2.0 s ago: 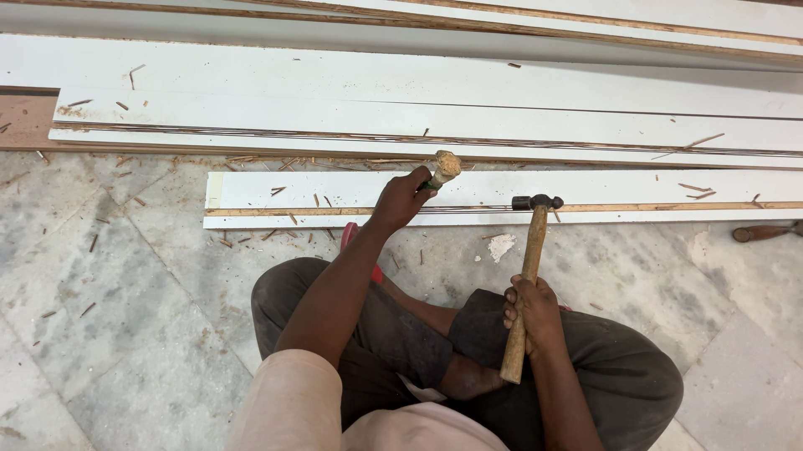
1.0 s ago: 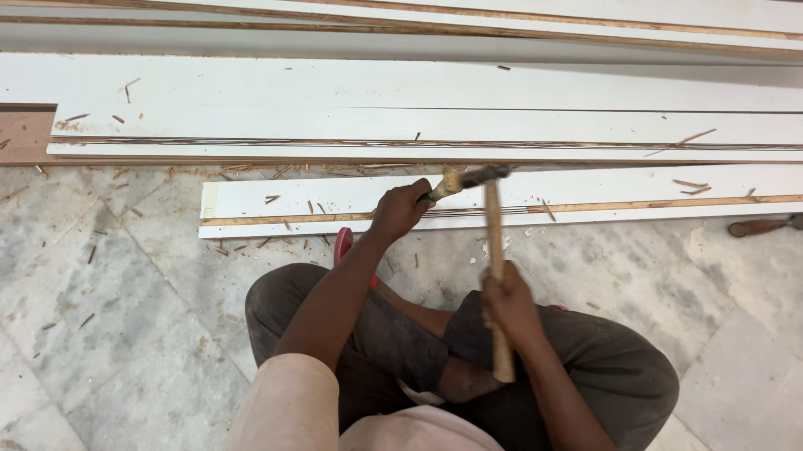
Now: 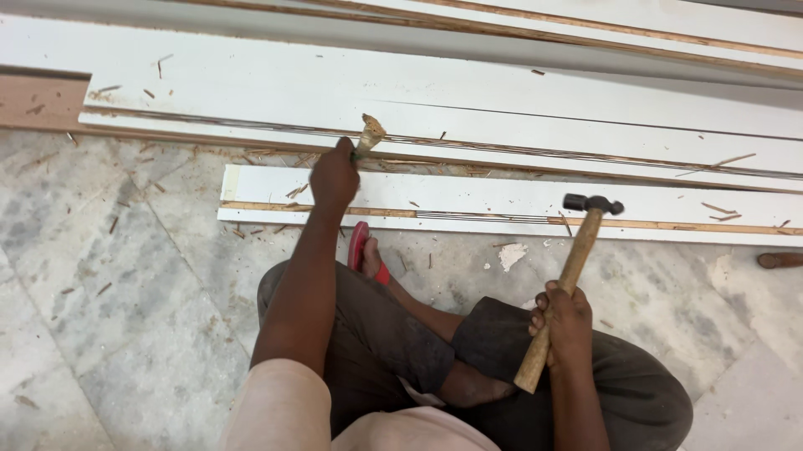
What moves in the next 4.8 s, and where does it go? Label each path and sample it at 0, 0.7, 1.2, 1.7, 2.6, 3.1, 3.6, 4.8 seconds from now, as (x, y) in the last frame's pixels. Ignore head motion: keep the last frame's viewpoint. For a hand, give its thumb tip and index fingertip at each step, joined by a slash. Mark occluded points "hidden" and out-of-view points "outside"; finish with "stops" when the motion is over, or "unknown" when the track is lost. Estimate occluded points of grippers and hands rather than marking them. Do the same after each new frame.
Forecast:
ball-peen hammer with wooden handle: (570, 276) (526, 276) (526, 275) (524, 270) (523, 267) (554, 256) (527, 270) (554, 254)
chisel with frayed pale handle: (359, 152) (434, 181) (430, 183) (417, 183) (461, 205) (464, 206) (462, 206) (460, 197)
left hand: (357, 161)/(354, 156) (440, 189)/(430, 182) (434, 190)/(425, 183) (423, 187)/(415, 184) (452, 211)/(456, 208) (452, 209)/(459, 204) (450, 204)/(458, 200) (449, 200)/(454, 196)
right hand: (551, 286)/(550, 287) (511, 286)/(510, 291) (510, 285)/(509, 289) (508, 285)/(507, 289) (508, 284)/(508, 285) (535, 273)/(535, 277) (512, 283)/(512, 286) (532, 274)/(533, 276)

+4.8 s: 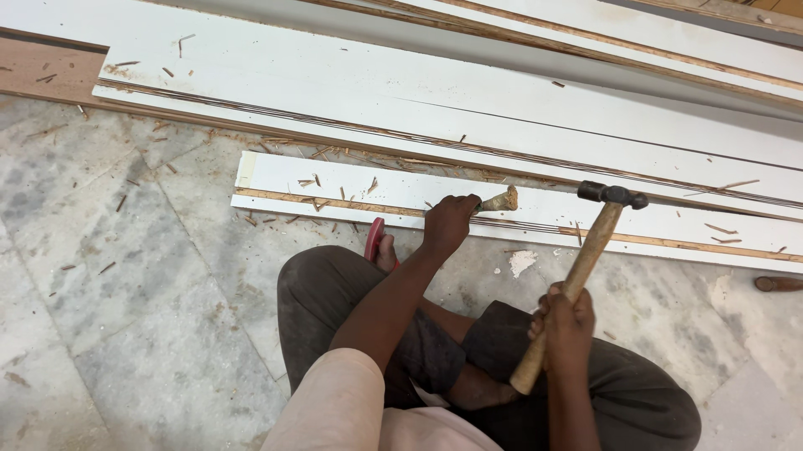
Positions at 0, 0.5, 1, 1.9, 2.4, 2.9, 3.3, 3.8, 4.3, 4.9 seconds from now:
ball-peen hammer with wooden handle: (578, 273) (541, 283) (567, 277) (508, 301) (535, 295) (558, 282) (543, 279) (525, 293) (515, 293) (544, 284)
chisel with frayed pale handle: (482, 207) (480, 205) (482, 208) (458, 191) (453, 192) (458, 200) (460, 204) stops
left hand: (471, 209)/(476, 204) (470, 208)/(474, 205) (471, 212)/(476, 210) (450, 191)/(452, 188) (452, 201)/(449, 192) (457, 209)/(456, 198) (456, 214)/(452, 206) stops
right hand: (555, 291)/(554, 293) (523, 300)/(524, 300) (544, 290)/(543, 290) (495, 310)/(496, 318) (520, 302)/(516, 308) (534, 297)/(533, 301) (519, 293)/(519, 296) (509, 301)/(509, 307) (497, 302)/(499, 307) (522, 294)/(521, 296)

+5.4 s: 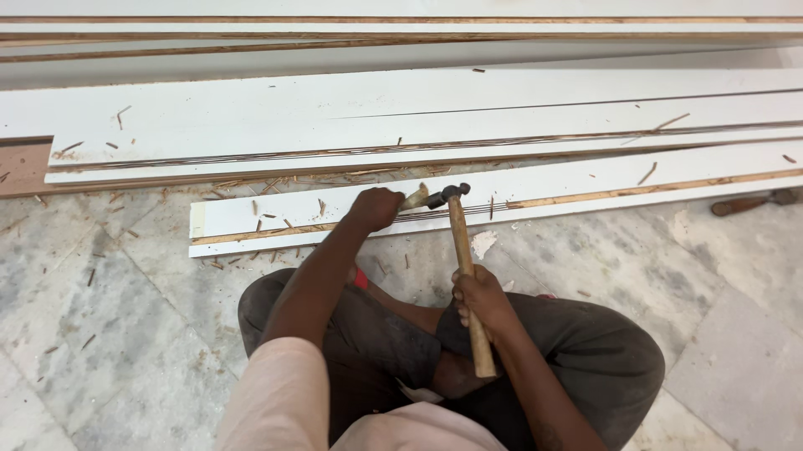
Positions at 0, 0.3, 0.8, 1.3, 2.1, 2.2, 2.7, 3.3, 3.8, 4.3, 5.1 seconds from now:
ball-peen hammer with wooden handle: (467, 267) (489, 266) (479, 269) (492, 254) (497, 256) (469, 269) (463, 265) (507, 248) (517, 245) (465, 270) (502, 258)
chisel with frayed pale handle: (403, 205) (324, 188) (391, 187) (414, 198) (419, 207) (411, 206) (390, 195) (399, 200) (401, 204) (404, 206) (388, 200)
left hand: (394, 208)/(398, 205) (334, 187)/(336, 182) (400, 192)/(395, 186) (412, 206)/(408, 199) (413, 215)/(412, 208) (407, 214)/(406, 207) (390, 206)/(386, 198) (396, 211)/(395, 202) (400, 213)/(398, 205) (402, 214)/(400, 207) (389, 210)/(384, 203)
right hand: (454, 277)/(456, 281) (476, 272)/(476, 275) (467, 276)/(468, 279) (477, 268)/(477, 271) (478, 275)/(479, 276) (456, 287)/(457, 288) (450, 280)/(451, 283) (491, 266)/(492, 267) (498, 264)/(499, 266) (451, 289)/(452, 289) (487, 273)/(486, 274)

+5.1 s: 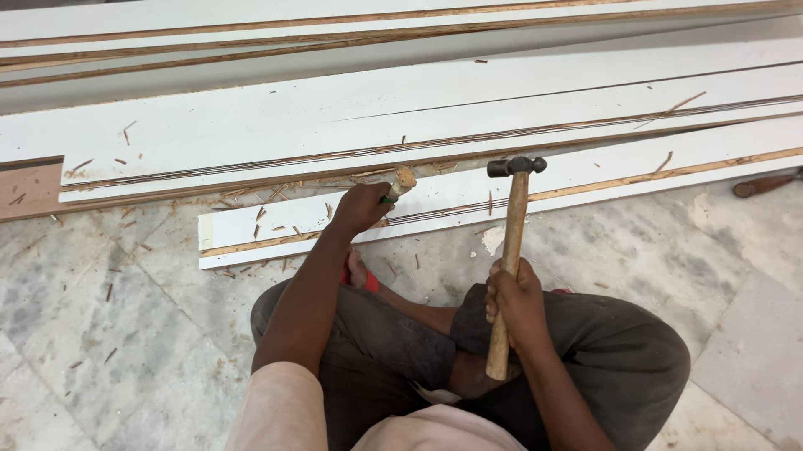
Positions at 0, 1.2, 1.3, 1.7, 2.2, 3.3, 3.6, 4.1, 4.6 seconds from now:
ball-peen hammer with wooden handle: (511, 253) (481, 261) (496, 253) (460, 266) (487, 255) (465, 260) (480, 255) (478, 257) (500, 251)
left hand: (393, 205)/(388, 199) (398, 208)/(394, 201) (397, 207)/(395, 200) (378, 209)/(378, 205) (396, 206)/(391, 198) (395, 210)/(396, 199) (393, 209)/(390, 200) (378, 210)/(377, 204) (407, 194)/(400, 189)
right hand: (495, 269)/(494, 270) (469, 278)/(468, 277) (480, 268)/(480, 271) (451, 283)/(451, 286) (472, 271)/(473, 273) (450, 279)/(451, 279) (468, 273)/(466, 272) (464, 276)/(465, 275) (484, 271)/(486, 272)

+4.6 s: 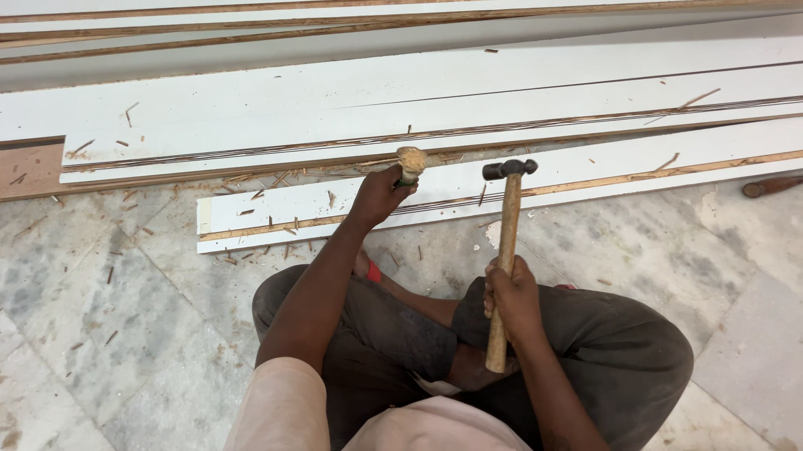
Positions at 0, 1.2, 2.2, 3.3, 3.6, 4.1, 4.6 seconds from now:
ball-peen hammer with wooden handle: (507, 249) (478, 264) (537, 189) (510, 227) (525, 249) (509, 248) (502, 248)
chisel with frayed pale handle: (404, 182) (416, 184) (415, 179) (442, 188) (434, 178) (422, 177) (422, 184)
left hand: (415, 188)/(407, 183) (425, 190)/(419, 178) (424, 190)/(413, 188) (439, 202)/(435, 195) (436, 190)/(430, 183) (427, 185)/(421, 180) (427, 192)/(419, 187)
right hand: (489, 268)/(492, 270) (463, 276)/(466, 279) (521, 249)/(531, 235) (497, 254)/(498, 253) (510, 266)/(508, 270) (495, 269)/(495, 272) (490, 270)/(491, 271)

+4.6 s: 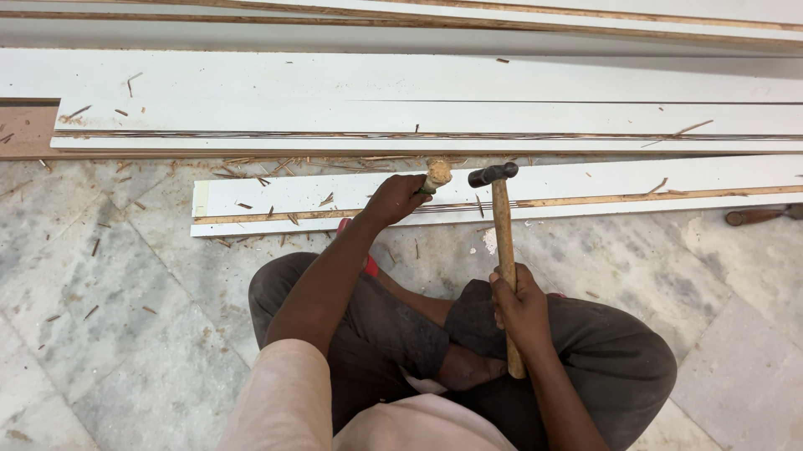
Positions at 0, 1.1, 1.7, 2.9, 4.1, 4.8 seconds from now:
ball-peen hammer with wooden handle: (506, 254) (532, 240) (538, 221) (569, 244) (519, 258) (580, 242)
chisel with frayed pale handle: (427, 188) (440, 190) (414, 191) (438, 202) (429, 192) (443, 200)
left hand: (431, 196)/(423, 191) (438, 200)/(434, 193) (419, 200)/(412, 194) (430, 212)/(430, 206) (432, 202)/(427, 192) (439, 209)/(439, 198)
right hand: (493, 276)/(494, 277) (517, 261)/(516, 265) (520, 253)/(519, 253) (545, 263)/(545, 265) (504, 272)/(503, 277) (551, 266)/(547, 270)

